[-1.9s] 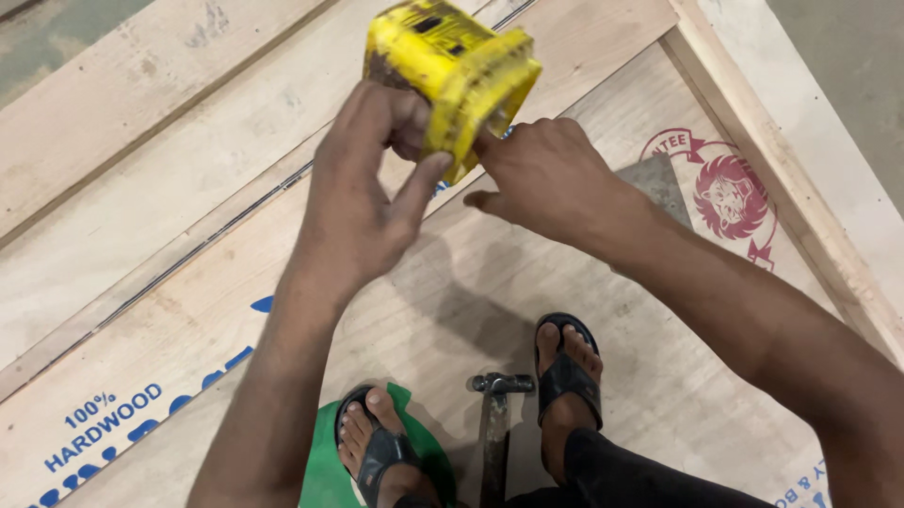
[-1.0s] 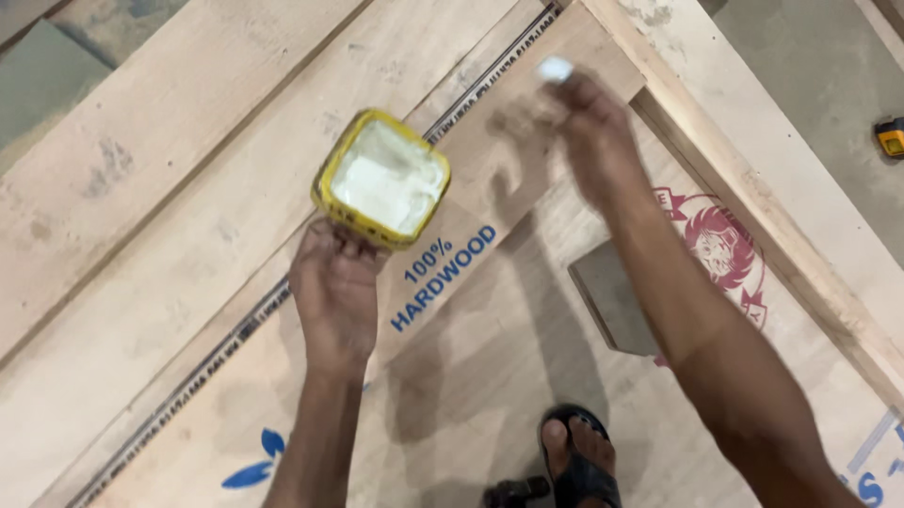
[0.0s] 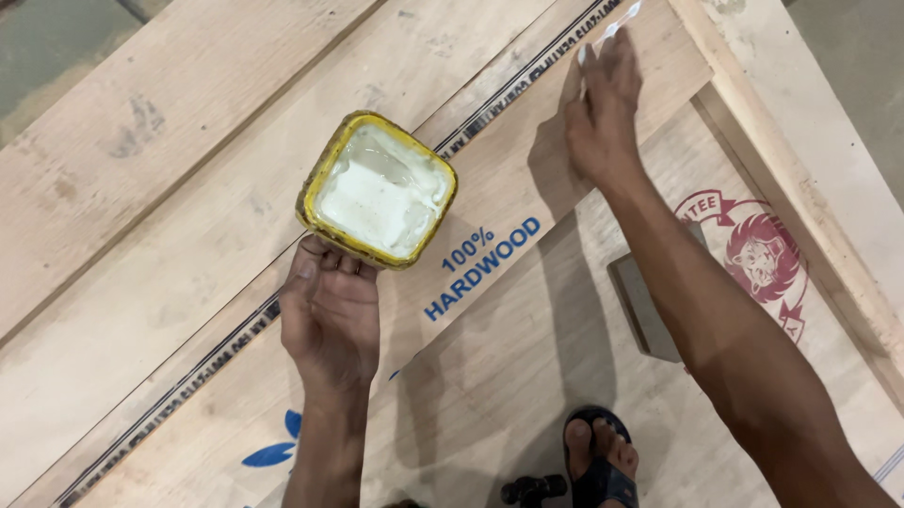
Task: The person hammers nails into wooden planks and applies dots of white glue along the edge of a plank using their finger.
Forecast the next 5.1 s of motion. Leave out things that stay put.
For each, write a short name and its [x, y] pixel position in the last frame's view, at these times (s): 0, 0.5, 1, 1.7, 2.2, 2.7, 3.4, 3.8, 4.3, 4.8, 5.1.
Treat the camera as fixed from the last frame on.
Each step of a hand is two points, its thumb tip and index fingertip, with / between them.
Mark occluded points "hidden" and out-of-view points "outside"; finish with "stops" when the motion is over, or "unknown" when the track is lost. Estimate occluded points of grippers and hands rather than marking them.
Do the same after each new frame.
yellow square glue tub: [377, 190] [313, 237] [277, 293] [292, 333] [390, 204] [429, 209] [479, 201] [450, 217] [386, 263] [424, 297] [438, 310]
left hand: [305, 266]/[334, 228] [231, 317]/[269, 282] [258, 364]/[242, 339] [324, 396]/[283, 390] [390, 282]/[365, 276] [359, 259]/[383, 246] [410, 253]/[430, 242] [378, 279]/[404, 258] [310, 344]/[332, 333] [425, 350]/[394, 339] [444, 377]/[420, 372]
right hand: [581, 97]/[592, 43] [480, 198]/[496, 135] [437, 283]/[431, 213] [435, 381]/[380, 290] [540, 298]/[491, 252] [687, 56]/[673, 24] [708, 129]/[712, 70] [641, 165]/[670, 94] [574, 224]/[610, 162] [517, 368]/[488, 302] [488, 352]/[474, 306]

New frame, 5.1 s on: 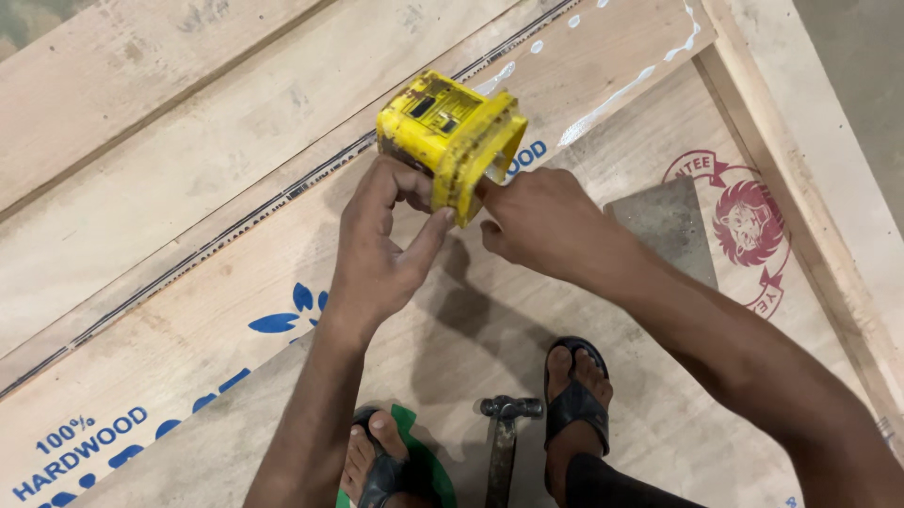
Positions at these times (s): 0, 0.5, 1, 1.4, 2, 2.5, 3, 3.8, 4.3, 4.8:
yellow square glue tub: [451, 143] [423, 123] [395, 125] [364, 118] [371, 136] [396, 138] [378, 77] [364, 82] [354, 89] [360, 108]
left hand: [447, 213]/[428, 196] [429, 176]/[407, 167] [368, 168]/[366, 165] [338, 169]/[338, 164] [364, 187]/[342, 179] [398, 215]/[376, 201] [384, 141]/[363, 140] [330, 148]/[334, 127] [315, 158]/[320, 137] [364, 169]/[334, 155]
right hand: [487, 228]/[479, 181] [521, 236]/[481, 175] [550, 183]/[572, 123] [507, 217]/[532, 149] [472, 267]/[462, 198] [455, 235]/[444, 166] [495, 209]/[457, 170] [601, 61]/[630, 12] [493, 153]/[516, 89] [470, 201]/[456, 122]

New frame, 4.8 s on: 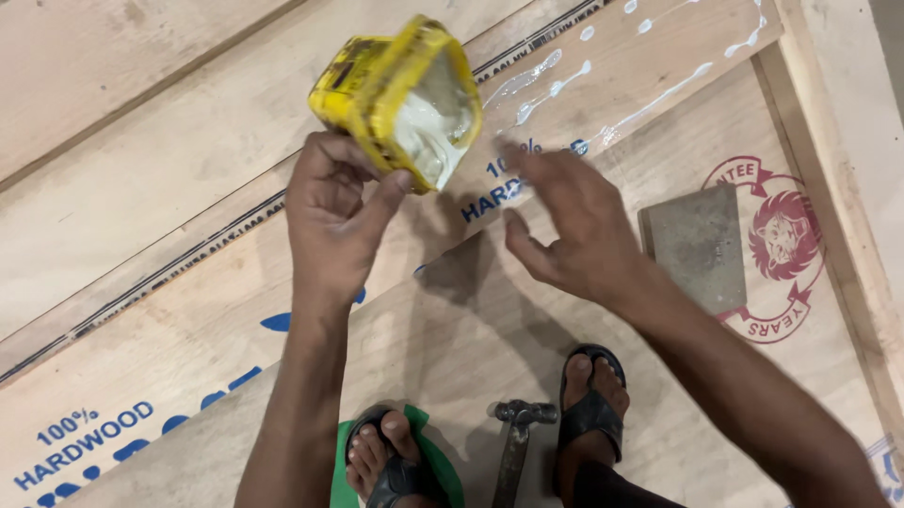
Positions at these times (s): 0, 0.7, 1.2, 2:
yellow square glue tub: [398, 104] [398, 90] [441, 102] [442, 121]
left hand: [399, 173]/[366, 157] [406, 168]/[371, 164] [410, 162]/[400, 152] [397, 178]/[398, 167]
right hand: [509, 210]/[504, 125] [530, 196]/[482, 107] [689, 80]/[719, 27] [597, 130]/[644, 66]

